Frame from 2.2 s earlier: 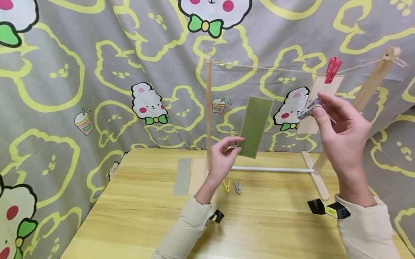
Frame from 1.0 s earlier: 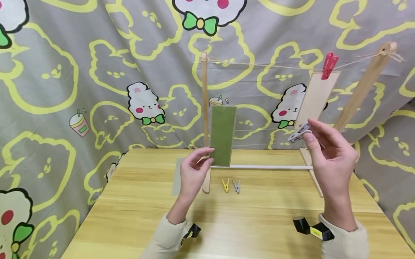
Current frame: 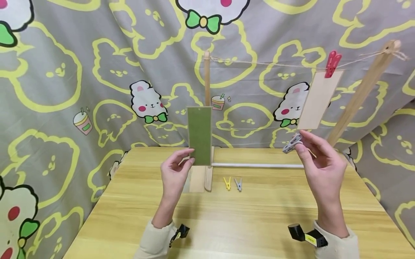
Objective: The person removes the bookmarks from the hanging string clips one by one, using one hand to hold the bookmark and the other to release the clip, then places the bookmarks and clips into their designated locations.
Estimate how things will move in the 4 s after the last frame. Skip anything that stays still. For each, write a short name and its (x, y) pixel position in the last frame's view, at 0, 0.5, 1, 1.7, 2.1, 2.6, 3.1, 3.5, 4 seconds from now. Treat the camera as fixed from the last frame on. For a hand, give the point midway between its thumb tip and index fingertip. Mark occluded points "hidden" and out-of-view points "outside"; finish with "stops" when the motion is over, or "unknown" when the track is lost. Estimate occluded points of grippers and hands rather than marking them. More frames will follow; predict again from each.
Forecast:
green bookmark: (200, 136) (188, 133) (178, 132) (171, 133) (171, 135) (175, 140) (174, 146) (173, 151) (170, 156)
gray clothespin: (292, 143) (287, 144) (285, 145) (282, 146) (279, 147) (272, 151) (268, 154) (266, 158) (261, 162)
left hand: (192, 156) (182, 153) (172, 151) (166, 151) (166, 152) (169, 155) (168, 161) (166, 165) (164, 170)
right hand: (303, 141) (297, 142) (292, 142) (288, 143) (285, 144) (277, 146) (272, 149) (267, 152) (263, 156)

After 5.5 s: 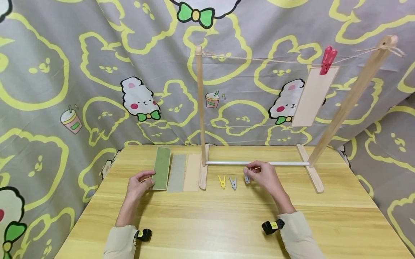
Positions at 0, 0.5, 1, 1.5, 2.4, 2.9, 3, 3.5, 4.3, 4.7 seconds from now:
green bookmark: (161, 168) (162, 170) (162, 173) (161, 172) (157, 177) stops
gray clothespin: (246, 176) (245, 181) (244, 183) stops
left hand: (152, 178) (153, 180) (153, 182) (154, 183) (154, 181) (160, 175) (163, 173) (173, 163) (185, 156) (190, 154)
right hand: (246, 170) (245, 175) (244, 179) (244, 179) (247, 176) (251, 172) (251, 169) (255, 162) (263, 154) (269, 149)

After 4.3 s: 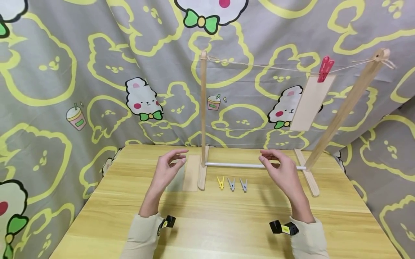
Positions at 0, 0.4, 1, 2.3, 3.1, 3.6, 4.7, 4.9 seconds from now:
left hand: (186, 156) (191, 154) (198, 150) (232, 147) (251, 140) (257, 135) (275, 124) (279, 126)
right hand: (262, 156) (268, 151) (270, 149) (292, 141) (304, 135) (312, 129) (334, 100) (336, 94)

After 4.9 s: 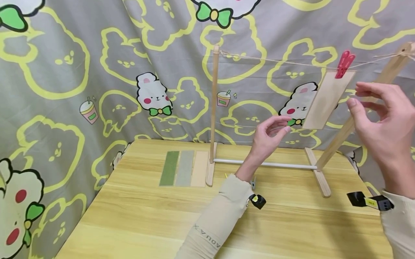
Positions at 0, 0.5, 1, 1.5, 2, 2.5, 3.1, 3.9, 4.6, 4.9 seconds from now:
cream-white bookmark: (327, 99) (327, 99) (327, 99) (327, 99) (328, 99) (330, 101) (328, 103) (326, 104) (323, 105) (321, 107)
left hand: (292, 123) (300, 125) (304, 124) (311, 124) (312, 124) (314, 125) (313, 124) (310, 125) (308, 125) (305, 126)
right hand: (357, 91) (366, 74) (372, 60) (368, 56) (359, 55) (361, 52) (357, 49) (351, 48) (352, 49) (355, 43)

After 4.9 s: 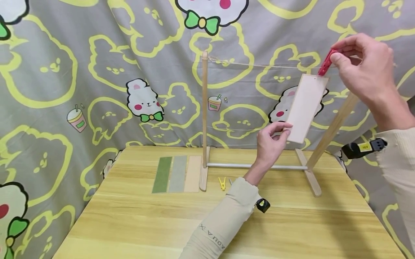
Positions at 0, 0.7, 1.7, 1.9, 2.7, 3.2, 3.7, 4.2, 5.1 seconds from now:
cream-white bookmark: (305, 109) (297, 112) (286, 116) (285, 119) (276, 122) (270, 122) (264, 123) (254, 124) (238, 136)
red clothespin: (327, 63) (335, 50) (334, 54) (334, 57) (338, 74) (332, 86) (326, 97) (319, 109) (324, 132)
left hand: (293, 128) (283, 131) (274, 136) (271, 138) (263, 142) (258, 143) (252, 145) (242, 146) (228, 158)
right hand: (335, 50) (346, 33) (349, 39) (349, 44) (353, 62) (345, 77) (340, 90) (332, 103) (337, 128)

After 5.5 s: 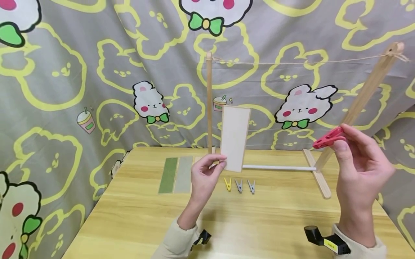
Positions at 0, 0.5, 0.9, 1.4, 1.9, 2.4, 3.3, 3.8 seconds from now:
cream-white bookmark: (235, 139) (229, 140) (218, 136) (204, 131) (192, 128) (180, 127) (173, 130) (169, 134)
red clothespin: (329, 138) (323, 143) (311, 145) (310, 144) (308, 144) (301, 145) (293, 150) (292, 152)
left hand: (226, 161) (221, 162) (211, 159) (201, 154) (188, 150) (177, 148) (169, 150) (164, 152)
right hand: (342, 135) (336, 140) (323, 142) (323, 142) (318, 142) (308, 143) (297, 146) (296, 148)

